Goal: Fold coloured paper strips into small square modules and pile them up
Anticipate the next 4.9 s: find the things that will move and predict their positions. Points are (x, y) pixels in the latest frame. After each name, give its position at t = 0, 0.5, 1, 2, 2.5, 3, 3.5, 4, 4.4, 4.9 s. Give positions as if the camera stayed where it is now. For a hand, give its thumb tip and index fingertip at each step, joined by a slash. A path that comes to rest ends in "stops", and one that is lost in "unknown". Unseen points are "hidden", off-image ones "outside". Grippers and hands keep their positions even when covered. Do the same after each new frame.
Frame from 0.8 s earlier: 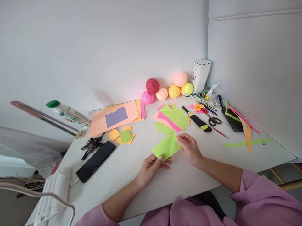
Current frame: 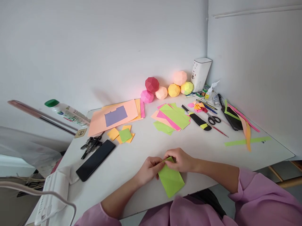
green paper piece, folded into a small square: (170, 178) (168, 178) (168, 177) (159, 155) (158, 161) (162, 171) (165, 148) (160, 159) (162, 160) (163, 159)
left hand: (166, 163)/(165, 172) (162, 163)/(154, 171) (163, 162)/(163, 166) (155, 152)/(165, 149) (156, 151)/(161, 144) (160, 157)/(160, 145) (144, 145)/(150, 145) (155, 149)/(164, 146) (159, 157)/(167, 151) (161, 160)/(165, 153)
right hand: (167, 162)/(165, 162) (173, 158)/(172, 161) (168, 161)/(168, 164) (168, 166)/(166, 166) (168, 171)/(168, 172) (167, 157)/(165, 155) (177, 153)/(174, 154) (170, 169)/(170, 170) (169, 156)/(170, 159) (170, 155)/(170, 158)

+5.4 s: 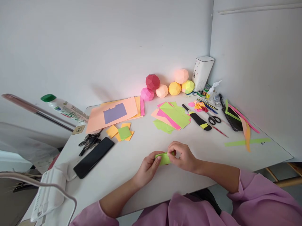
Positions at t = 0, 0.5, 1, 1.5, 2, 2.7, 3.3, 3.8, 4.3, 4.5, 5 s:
left hand: (161, 157)/(166, 152) (160, 158)/(166, 154) (161, 157)/(166, 154) (160, 157)/(166, 155) (158, 155)/(163, 153) (157, 154)/(163, 152) (156, 156)/(162, 154) (160, 158)/(166, 156) (162, 159)/(165, 152) (164, 160)/(166, 159) (163, 158)/(158, 165)

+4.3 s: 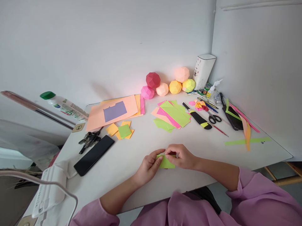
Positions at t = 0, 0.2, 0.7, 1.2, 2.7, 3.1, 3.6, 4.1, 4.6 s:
green paper piece, folded into a small square: (166, 162) (167, 161) (168, 156) (167, 154) (161, 150) (161, 151) (162, 152) (151, 147) (162, 152)
left hand: (162, 157)/(166, 151) (164, 158)/(166, 158) (164, 156)/(158, 163) (166, 157)/(166, 160) (164, 157)/(163, 161) (164, 158)/(164, 161) (165, 159)/(165, 162) (156, 153)/(156, 158) (164, 159)/(164, 162)
right hand: (168, 157)/(169, 160) (169, 157)/(171, 159) (170, 150)/(172, 153) (170, 148)/(172, 151) (165, 158)/(163, 145) (166, 158)/(164, 148) (167, 161)/(163, 145) (173, 148)/(169, 137) (164, 160)/(163, 146)

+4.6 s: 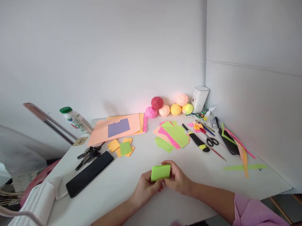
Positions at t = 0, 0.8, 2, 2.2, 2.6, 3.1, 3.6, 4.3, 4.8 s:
green paper piece, folded into a small square: (161, 172) (155, 166) (168, 165) (161, 172) (162, 173) (161, 173) (163, 173) (163, 170) (163, 168)
left hand: (162, 181)/(162, 184) (159, 173)/(158, 175) (156, 171)/(156, 175) (164, 180)/(165, 180) (166, 183)/(165, 188) (165, 183)/(161, 196) (167, 181)/(159, 197) (165, 179)/(158, 192) (166, 178)/(160, 189)
right hand: (163, 182)/(162, 166) (167, 171)/(167, 168) (172, 173)/(174, 175) (168, 182)/(165, 184) (168, 184)/(162, 186) (172, 179)/(175, 178) (174, 179)/(176, 177) (174, 175)/(177, 174) (174, 174)/(177, 173)

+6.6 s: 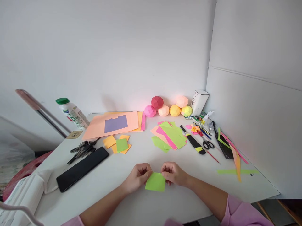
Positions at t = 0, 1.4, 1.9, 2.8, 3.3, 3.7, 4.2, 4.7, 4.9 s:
green paper piece, folded into a small square: (155, 182) (127, 140) stops
long green paper strip: (173, 134) (173, 134) (173, 134) (174, 132) (147, 160) (144, 165) (151, 169) (154, 171) (152, 169)
left hand: (153, 172)/(147, 179) (144, 159)/(147, 158) (145, 161)/(149, 162) (146, 160)/(150, 161) (148, 159)/(155, 158) (147, 161)/(153, 157) (150, 163)/(157, 163) (153, 166)/(154, 166) (151, 164)/(152, 165)
right hand: (162, 175)/(163, 175) (176, 144)/(175, 144) (178, 145)/(175, 143) (179, 143)/(174, 140) (154, 188)/(146, 184) (157, 176)/(150, 176) (157, 168)/(159, 169) (156, 166)/(159, 165) (157, 164)/(155, 160)

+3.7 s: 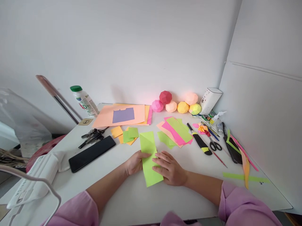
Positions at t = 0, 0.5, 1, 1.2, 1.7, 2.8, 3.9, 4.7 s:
long green paper strip: (151, 159) (156, 166) (158, 170) (156, 168) stops
left hand: (151, 155)/(158, 152) (155, 158)/(162, 158) (157, 161)/(158, 161) (156, 159)/(156, 160) (155, 157)/(155, 160) stops
right hand: (161, 172)/(154, 170) (161, 163)/(163, 164) (161, 161)/(163, 161) (161, 160)/(160, 155) (161, 160)/(160, 160) stops

